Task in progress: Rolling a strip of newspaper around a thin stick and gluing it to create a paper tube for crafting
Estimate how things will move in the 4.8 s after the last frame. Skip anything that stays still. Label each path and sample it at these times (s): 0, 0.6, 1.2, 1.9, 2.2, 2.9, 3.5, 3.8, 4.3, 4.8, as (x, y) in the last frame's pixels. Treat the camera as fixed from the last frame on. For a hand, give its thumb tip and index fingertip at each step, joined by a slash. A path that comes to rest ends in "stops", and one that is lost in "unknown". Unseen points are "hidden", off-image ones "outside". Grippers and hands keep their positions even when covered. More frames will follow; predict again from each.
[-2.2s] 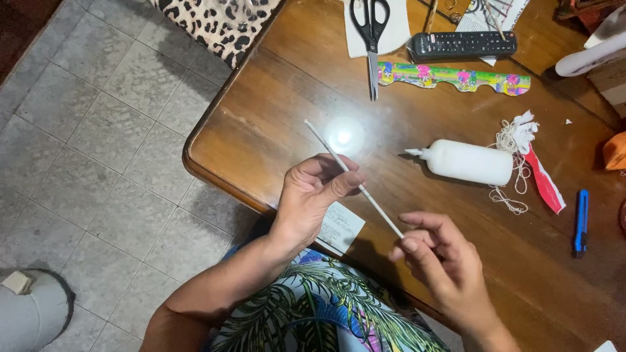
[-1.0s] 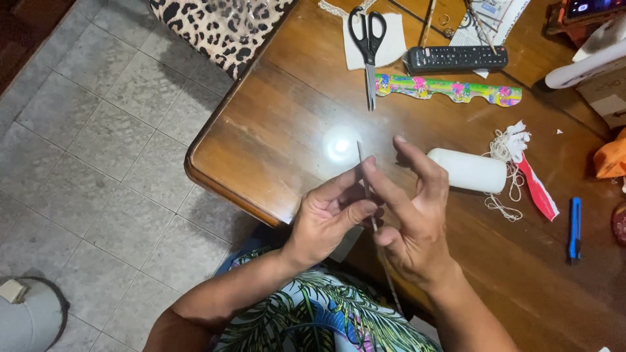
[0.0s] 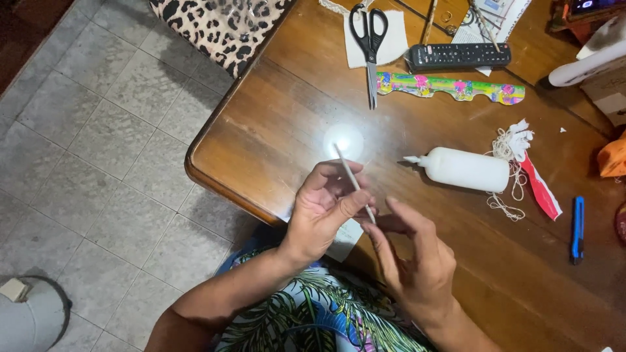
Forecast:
rolled newspaper tube: (373, 220) (383, 231) (387, 231) (375, 237) (377, 235) (377, 240) (375, 237) (374, 234) (374, 234) (372, 228)
white glue bottle: (465, 170) (465, 170) (465, 170) (457, 165) (487, 241) (481, 265) (478, 265) (470, 289) (463, 283) (493, 222)
left hand: (365, 199)/(360, 173) (352, 192)/(359, 188) (359, 192)/(363, 184) (348, 185)/(350, 174) (352, 185)/(354, 171) (353, 184)/(355, 169) (351, 182)/(352, 167) (341, 175)/(337, 167) stops
right hand: (368, 229)/(394, 202) (393, 242)/(376, 236) (397, 240)/(380, 227) (458, 187)/(479, 169) (504, 275)/(533, 234) (489, 288)/(535, 259) (478, 291)/(522, 257) (476, 330)/(510, 342) (468, 313)/(501, 277) (522, 242)/(522, 228)

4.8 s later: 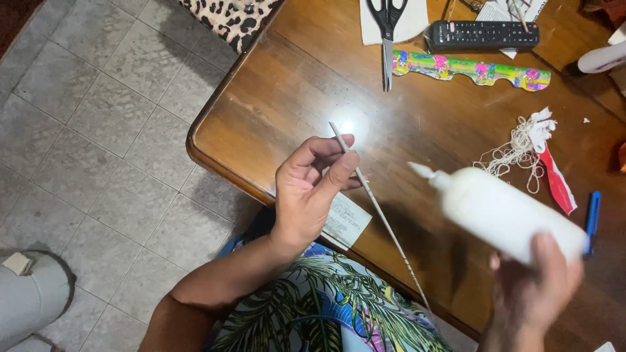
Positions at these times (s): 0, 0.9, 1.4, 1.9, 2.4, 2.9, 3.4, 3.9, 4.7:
rolled newspaper tube: (384, 221) (424, 230) (426, 245) (557, 304) (483, 251) (463, 240) (444, 246) (446, 252) (450, 242)
thin wooden skewer: hidden outside outside outside outside outside (596, 347) outside outside
white glue bottle: (509, 217) (482, 185) stops
left hand: (351, 162)/(345, 154) (322, 141)/(329, 146) (322, 158)/(330, 155) unknown
right hand: (540, 239)/(540, 224) (422, 236)/(426, 225) (435, 255)/(425, 242) (490, 270)/(474, 254) (501, 266)/(482, 253) (469, 246)/(464, 242) (431, 253)/(450, 242) (448, 254)/(443, 250) (461, 248)/(459, 246)

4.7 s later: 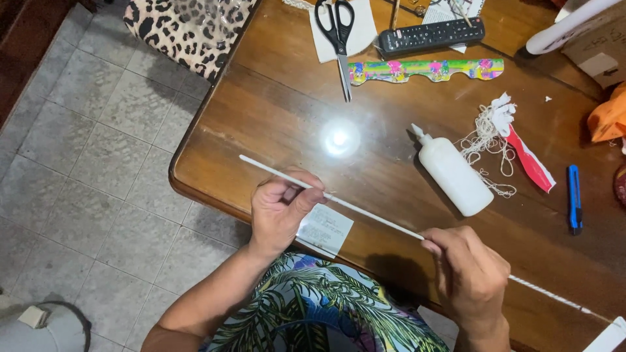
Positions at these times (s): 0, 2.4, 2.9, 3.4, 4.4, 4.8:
rolled newspaper tube: (413, 235) (116, 52) (336, 161) (381, 131) (527, 61) (497, 3)
thin wooden skewer: (601, 318) (562, 233) (520, 211) stops
left hand: (318, 194)/(319, 189) (121, 108)/(128, 91) (267, 105)/(263, 103) (285, 48)/(293, 51) outside outside
right hand: (428, 239)/(427, 237) (580, 288)/(580, 271) (478, 256)/(470, 218) (431, 223)/(447, 213) (472, 224)/(475, 212) (547, 193)/(547, 181)

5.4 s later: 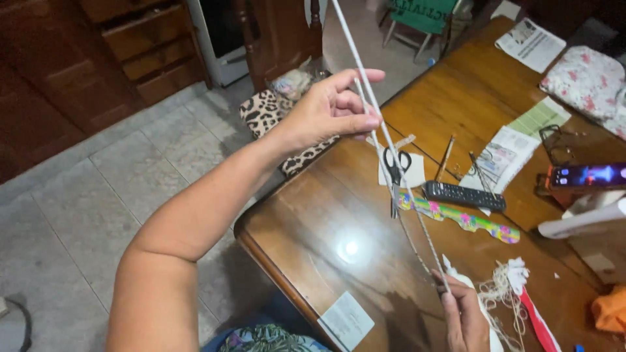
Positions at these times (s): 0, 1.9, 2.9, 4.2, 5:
rolled newspaper tube: (387, 137) (460, 234) (550, 254) (477, 217) (548, 117)
second rolled newspaper tube: (392, 191) (439, 223) (408, 210) (464, 212) (515, 150)
right hand: (447, 294)/(437, 283) (453, 315)/(452, 308) (505, 318)/(499, 312) (410, 262)/(404, 259) (401, 263)/(398, 260)

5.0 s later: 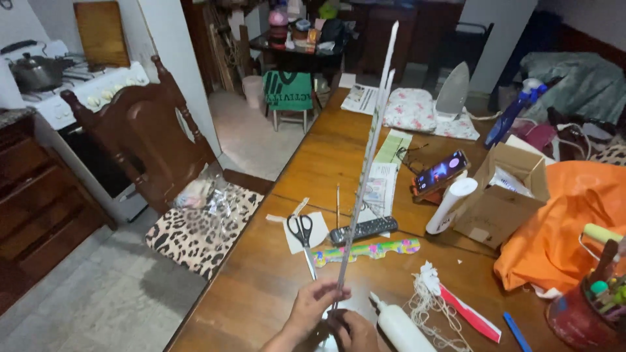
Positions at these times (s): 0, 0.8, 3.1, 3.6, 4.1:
rolled newspaper tube: (370, 156) (321, 183) hidden hidden hidden
second rolled newspaper tube: (364, 186) (318, 188) hidden hidden hidden
long newspaper strip: (383, 176) (383, 176) (383, 176) (376, 187) (312, 303)
left hand: (341, 289)/(344, 284) (319, 196)/(317, 188) unknown
right hand: (332, 319)/(330, 317) (334, 308)/(337, 291) (342, 308)/(341, 299) (362, 296)/(367, 286) (381, 323)/(343, 289)

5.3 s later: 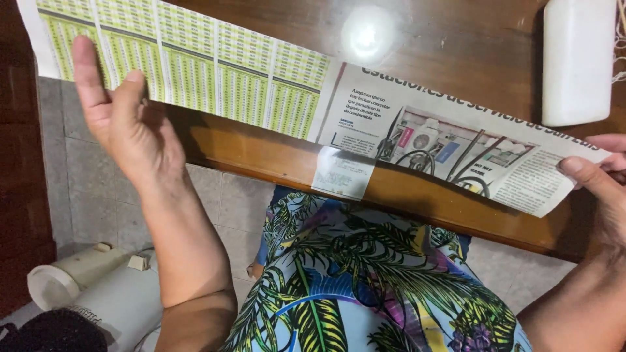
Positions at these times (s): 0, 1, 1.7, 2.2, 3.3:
long newspaper strip: (328, 103) (156, 117) (302, 95) (303, 94) (286, 99)
left hand: (137, 71)/(76, 43) (138, 99)/(125, 108) (453, 182)/(458, 181) (278, 103)/(232, 51) (428, 169)/(437, 166)
right hand: (568, 161)/(591, 140) (621, 141)/outside (476, 148)/(480, 126) (478, 169)/(508, 138) (469, 167)/(504, 138)

